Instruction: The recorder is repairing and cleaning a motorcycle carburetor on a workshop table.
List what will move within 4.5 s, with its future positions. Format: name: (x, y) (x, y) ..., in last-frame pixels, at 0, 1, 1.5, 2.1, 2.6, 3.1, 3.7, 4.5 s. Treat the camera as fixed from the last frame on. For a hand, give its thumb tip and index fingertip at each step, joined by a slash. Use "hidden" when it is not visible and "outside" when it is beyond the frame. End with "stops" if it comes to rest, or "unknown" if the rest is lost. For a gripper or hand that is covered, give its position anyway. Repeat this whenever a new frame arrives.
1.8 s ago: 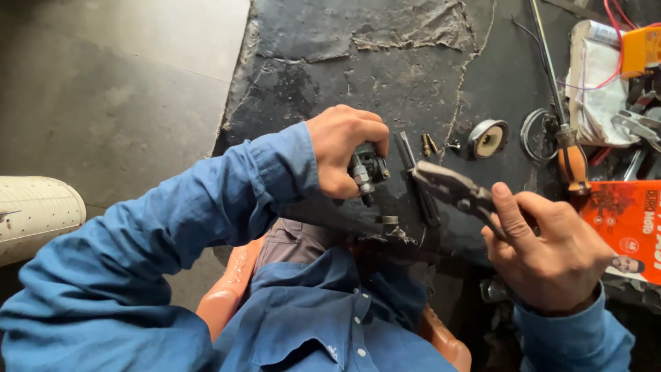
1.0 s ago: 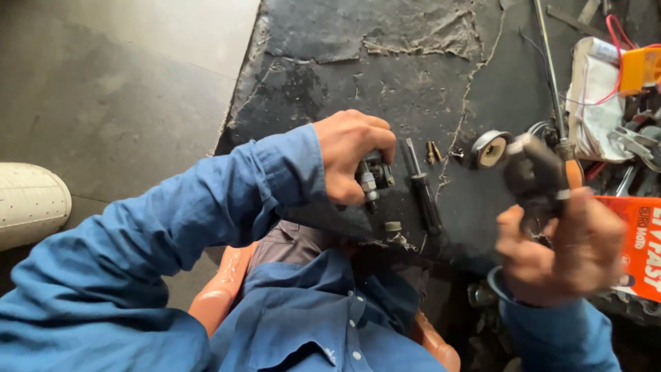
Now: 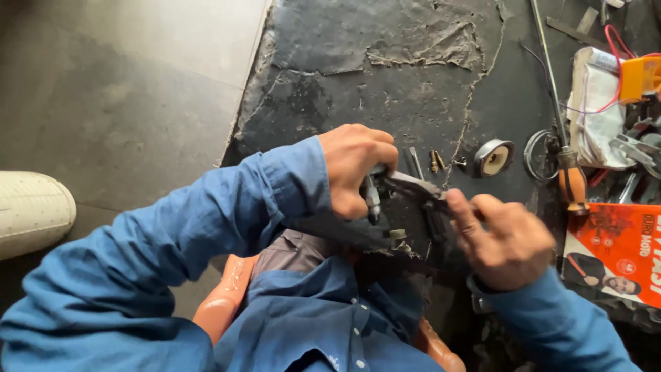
grey metal carburetor body: (373, 186) (381, 186) (377, 169) (370, 159) (370, 163) (365, 150) (358, 150) (364, 148)
combination pliers: (429, 196) (519, 201) (483, 221) (471, 225) (465, 231) stops
long steel screwdriver shaft: (548, 72) (548, 72) (548, 72) (548, 72) (557, 81) (483, 166) (429, 228) (431, 229)
orange and black screwdriver handle: (573, 184) (573, 184) (573, 184) (573, 184) hidden hidden (485, 318) (490, 317)
left hand: (359, 205)/(381, 175) (364, 204)/(387, 174) (362, 191)/(392, 163) (390, 117)/(400, 144) (391, 134)/(397, 146) (383, 115)/(395, 134) (369, 112)/(389, 129) (379, 113)/(394, 125)
right hand: (475, 215)/(455, 190) (503, 215)/(522, 196) (488, 254)/(519, 226) (493, 241)/(513, 225) (543, 181)/(566, 171) unknown

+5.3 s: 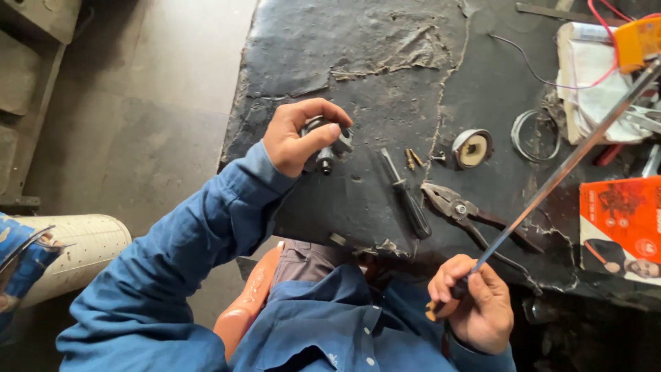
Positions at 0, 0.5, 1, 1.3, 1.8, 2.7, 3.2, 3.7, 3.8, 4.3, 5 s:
grey metal carburetor body: (326, 143) (348, 141) (320, 138) (320, 138) (320, 138) (320, 138) (320, 138) (320, 138) (320, 138) (330, 132) (302, 151)
long steel screwdriver shaft: (568, 165) (569, 143) (191, 146) (77, 210) (172, 261) (213, 276) (215, 329) (352, 267) (380, 237) (401, 226) (369, 224)
orange and black screwdriver handle: (450, 295) (457, 309) (389, 327) (376, 345) (420, 308) (389, 353) (388, 351) (395, 357) (402, 341) (425, 336) (423, 340)
left hand: (332, 130)/(345, 123) (364, 147)/(364, 117) (212, 133)/(206, 134) (2, 169)/(60, 228) (144, 249)/(182, 297) (229, 296)/(269, 329) (309, 354)/(300, 359) (409, 328)/(386, 352) (424, 326)/(411, 328) (339, 151)/(349, 112) (314, 121)/(331, 137)
right hand: (482, 275)/(457, 271) (494, 273)/(459, 269) (368, 329)/(365, 331) (366, 349)/(358, 318) (407, 295)/(412, 282) (371, 353)/(378, 335) (379, 356)/(379, 333) (399, 361)/(386, 340) (411, 348)/(396, 327) (424, 331)/(411, 297) (427, 335)/(406, 305)

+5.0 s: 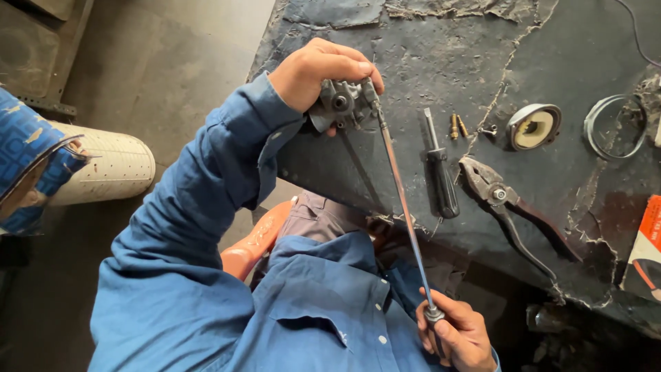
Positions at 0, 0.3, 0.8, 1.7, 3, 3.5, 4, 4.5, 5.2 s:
grey metal carburetor body: (344, 103) (341, 105) (349, 114) (368, 246) (379, 96) (399, 95) (407, 92) stops
long steel screwdriver shaft: (402, 198) (401, 200) (408, 209) (371, 281) (427, 253) (449, 278) (460, 258) (467, 250) (475, 234)
orange and black screwdriver handle: (438, 329) (437, 330) (466, 340) outside hidden hidden hidden hidden hidden
left hand: (361, 68)/(378, 92) (360, 70)/(377, 93) (369, 87)/(375, 97) (384, 234)/(388, 225) (382, 86)/(399, 93) (393, 91)/(410, 85) (406, 84)/(417, 85) (410, 76)/(419, 80) (412, 86)/(423, 84)
right hand: (443, 326)/(426, 290) (442, 324)/(425, 290) (451, 332)/(453, 297) (415, 366)/outside (495, 325)/(490, 312) (526, 336)/(521, 331) (529, 291)/(539, 289) (533, 281)/(540, 278) (531, 267)/(531, 251)

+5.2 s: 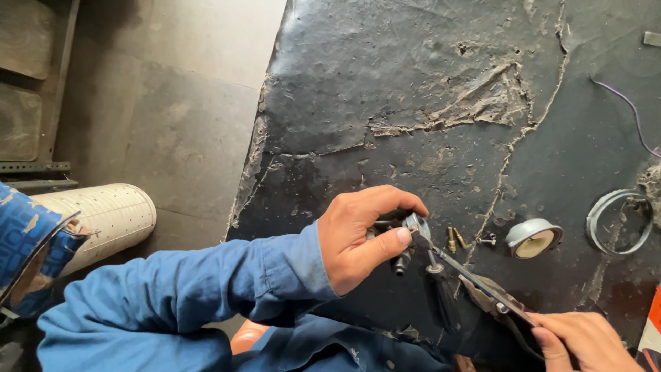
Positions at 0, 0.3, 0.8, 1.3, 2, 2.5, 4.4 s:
grey metal carburetor body: (403, 236) (404, 231) (400, 231) (390, 237) (387, 230) hidden (356, 269)
long steel screwdriver shaft: (480, 283) (477, 280) (481, 276) (608, 212) outside stops
left hand: (403, 235)/(419, 212) (405, 230)/(418, 206) (400, 228)/(414, 203) (393, 244)/(409, 211) (384, 229)/(405, 221) unknown
right hand: (533, 330)/(534, 318) (525, 313)/(538, 312) (543, 312)/(549, 304) (598, 275)/(613, 280) (417, 362)/(420, 368) (331, 221)/(331, 224) (357, 340)/(356, 325)

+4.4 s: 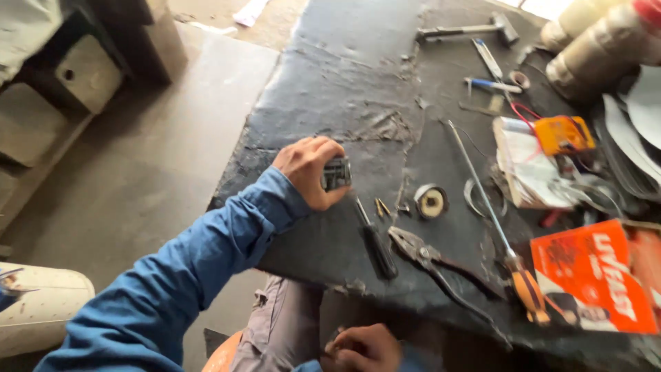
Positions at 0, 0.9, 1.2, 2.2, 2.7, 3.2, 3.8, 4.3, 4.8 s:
grey metal carburetor body: (335, 174) (405, 223) (412, 226) (390, 203) (394, 208) (409, 225) (420, 244) (422, 242) (397, 192)
small metal sleeve ring: hidden (443, 240) (441, 243) (441, 206) (430, 224) (419, 243) stops
left hand: (344, 188)/(340, 157) (400, 237)/(402, 210) (409, 245)/(407, 216) (398, 220)/(387, 193) (399, 226)/(393, 196) (405, 241)/(403, 210) (411, 260)/(407, 234) (412, 258)/(412, 231) (394, 197)/(397, 187)
right hand: (342, 352)/(339, 344) (439, 241)/(456, 222) (433, 243)/(451, 224) (445, 206)/(447, 193) (424, 244)/(422, 228) (457, 226)/(460, 198) (418, 265)/(425, 224) (422, 259)/(429, 236) (496, 201)/(496, 201)

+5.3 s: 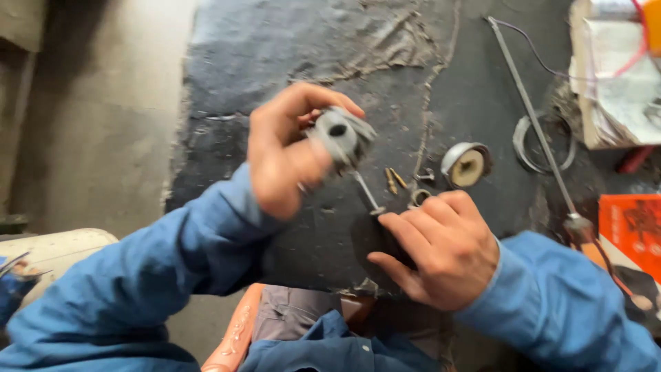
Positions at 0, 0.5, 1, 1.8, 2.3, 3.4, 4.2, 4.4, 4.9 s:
grey metal carburetor body: (337, 141) (351, 184) (364, 183) (363, 169) (364, 168) (373, 170) (408, 197) (413, 199) (415, 193)
short black-handled screwdriver: (380, 213) (494, 192) (438, 205) (429, 200) (447, 194) (524, 228) (511, 216) hidden hidden
small dark O-ring: hidden hidden hidden hidden (401, 159) (455, 194) (455, 194) hidden hidden
left hand: (313, 139)/(338, 109) (357, 211)/(355, 150) (370, 208)/(374, 153) (369, 194)/(366, 141) (370, 190)/(362, 139) (381, 185)/(369, 140) (390, 213)/(393, 212) (394, 221)/(399, 216) (409, 216)/(426, 142)
right hand: (378, 265)/(384, 222) (495, 213)/(497, 180) (435, 227)/(438, 196) (420, 225)/(427, 193) (442, 214)/(451, 182) (531, 237)/(535, 223) (492, 217)/(509, 185) (426, 231)/(433, 161) (426, 215)/(460, 172)

